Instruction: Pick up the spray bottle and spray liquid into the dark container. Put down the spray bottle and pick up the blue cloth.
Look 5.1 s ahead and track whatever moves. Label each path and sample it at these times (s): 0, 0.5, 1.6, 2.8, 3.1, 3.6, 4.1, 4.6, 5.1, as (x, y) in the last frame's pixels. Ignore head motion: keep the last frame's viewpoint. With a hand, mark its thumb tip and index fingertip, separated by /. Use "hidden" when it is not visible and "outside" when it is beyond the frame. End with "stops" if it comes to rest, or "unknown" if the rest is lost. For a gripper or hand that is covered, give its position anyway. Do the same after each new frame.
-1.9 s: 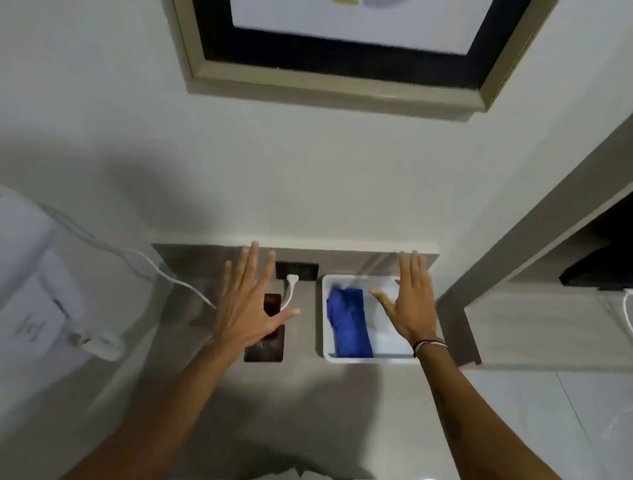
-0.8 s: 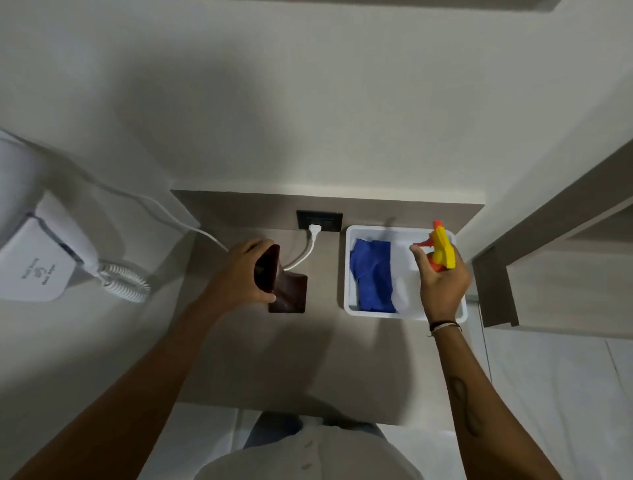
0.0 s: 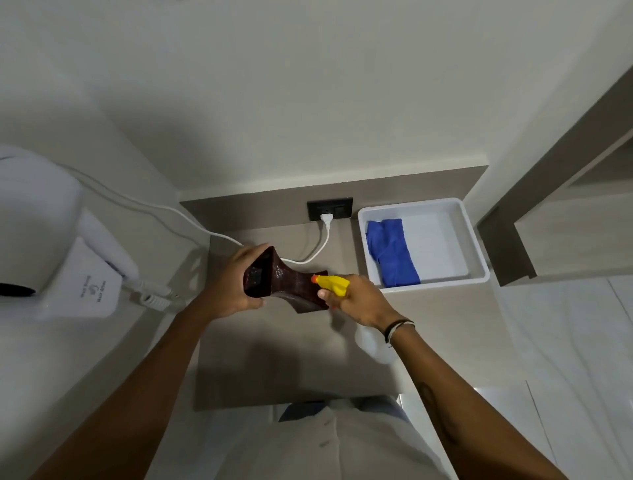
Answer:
dark red hourglass-shaped container: (285, 282) (282, 281) (289, 288) (291, 290) (287, 287) (294, 290) (303, 288) (304, 279) (306, 279)
white spray bottle with yellow nozzle: (358, 315) (365, 317) (369, 330) (362, 333) (342, 330) (382, 335) (424, 250) (437, 234) (438, 236)
left hand: (265, 306)/(268, 247) (265, 304)/(266, 254) (277, 299)/(270, 273) (281, 300)/(265, 269) (281, 275)/(258, 288) (284, 271)/(262, 285) (315, 290)/(284, 257) (315, 303)/(286, 254) (315, 304)/(290, 258)
right hand: (319, 290)/(317, 276) (328, 288)/(328, 278) (333, 305)/(339, 301) (325, 308)/(336, 305) (304, 313)/(312, 303) (344, 317)/(357, 312) (408, 233)/(422, 210) (434, 225)/(444, 204) (379, 241)/(380, 217)

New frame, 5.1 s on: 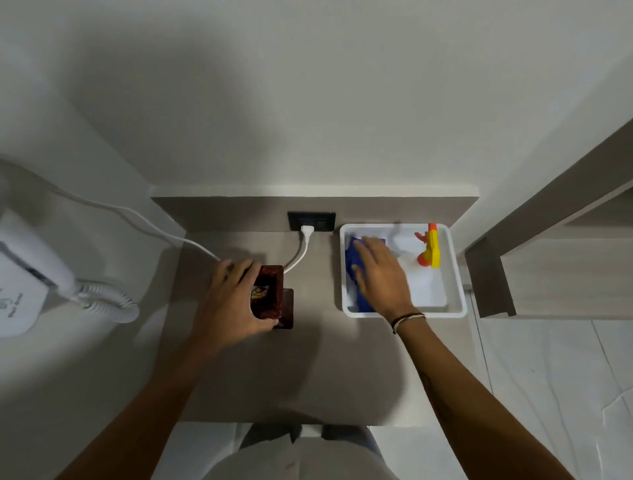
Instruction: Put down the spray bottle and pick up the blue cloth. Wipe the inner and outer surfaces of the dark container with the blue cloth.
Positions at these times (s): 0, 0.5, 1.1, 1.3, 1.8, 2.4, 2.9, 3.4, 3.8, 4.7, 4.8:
dark red hourglass-shaped container: (272, 297) (273, 297) (267, 308) (253, 310) (259, 313) (246, 316) (258, 322) (260, 321) (258, 320) (272, 321) (257, 320)
blue cloth: (358, 269) (364, 265) (350, 303) (263, 322) (235, 322) (302, 334) (305, 329) (299, 316) (292, 317) (234, 324) (276, 315)
left hand: (275, 327)/(257, 273) (278, 319)/(263, 261) (248, 336)/(247, 277) (233, 339)/(236, 284) (226, 339)/(222, 288) (225, 328)/(218, 290) (238, 360)/(241, 292) (235, 353)/(232, 295) (236, 354)/(231, 296) (238, 353)/(235, 304) (238, 353)/(226, 298)
right hand: (355, 265)/(359, 239) (355, 273)/(362, 245) (364, 308)/(370, 277) (280, 335)/(282, 294) (247, 338)/(241, 297) (313, 327)/(313, 300) (318, 323)/(314, 292) (290, 339)/(299, 303) (279, 340)/(282, 300) (249, 351)/(243, 305) (279, 339)/(283, 297)

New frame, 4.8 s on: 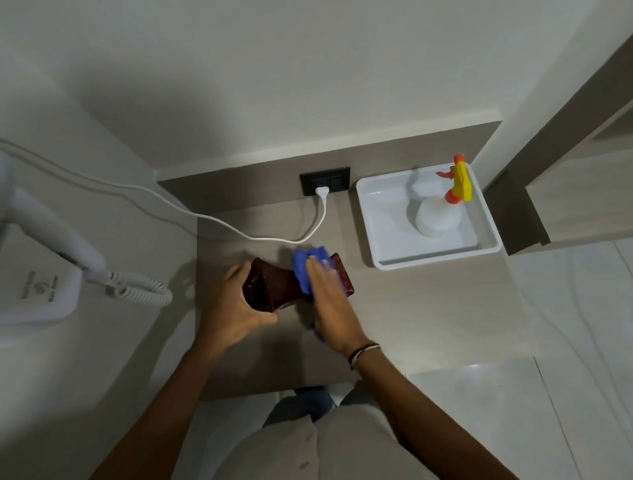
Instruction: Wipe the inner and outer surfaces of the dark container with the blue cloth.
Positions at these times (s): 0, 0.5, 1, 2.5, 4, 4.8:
dark red hourglass-shaped container: (293, 284) (294, 278) (307, 282) (298, 273) (317, 281) (314, 260)
blue cloth: (312, 275) (341, 296) (274, 286) (355, 291) (303, 285) (379, 235)
left hand: (281, 318)/(257, 268) (273, 265)/(256, 232) (280, 310)/(269, 271) (288, 296)/(271, 260) (296, 313)/(272, 264) (318, 282)/(299, 228)
right hand: (318, 300)/(315, 257) (347, 283)/(339, 260) (288, 312)/(281, 263) (362, 295)/(362, 256) (312, 313)/(303, 266) (394, 239)/(383, 207)

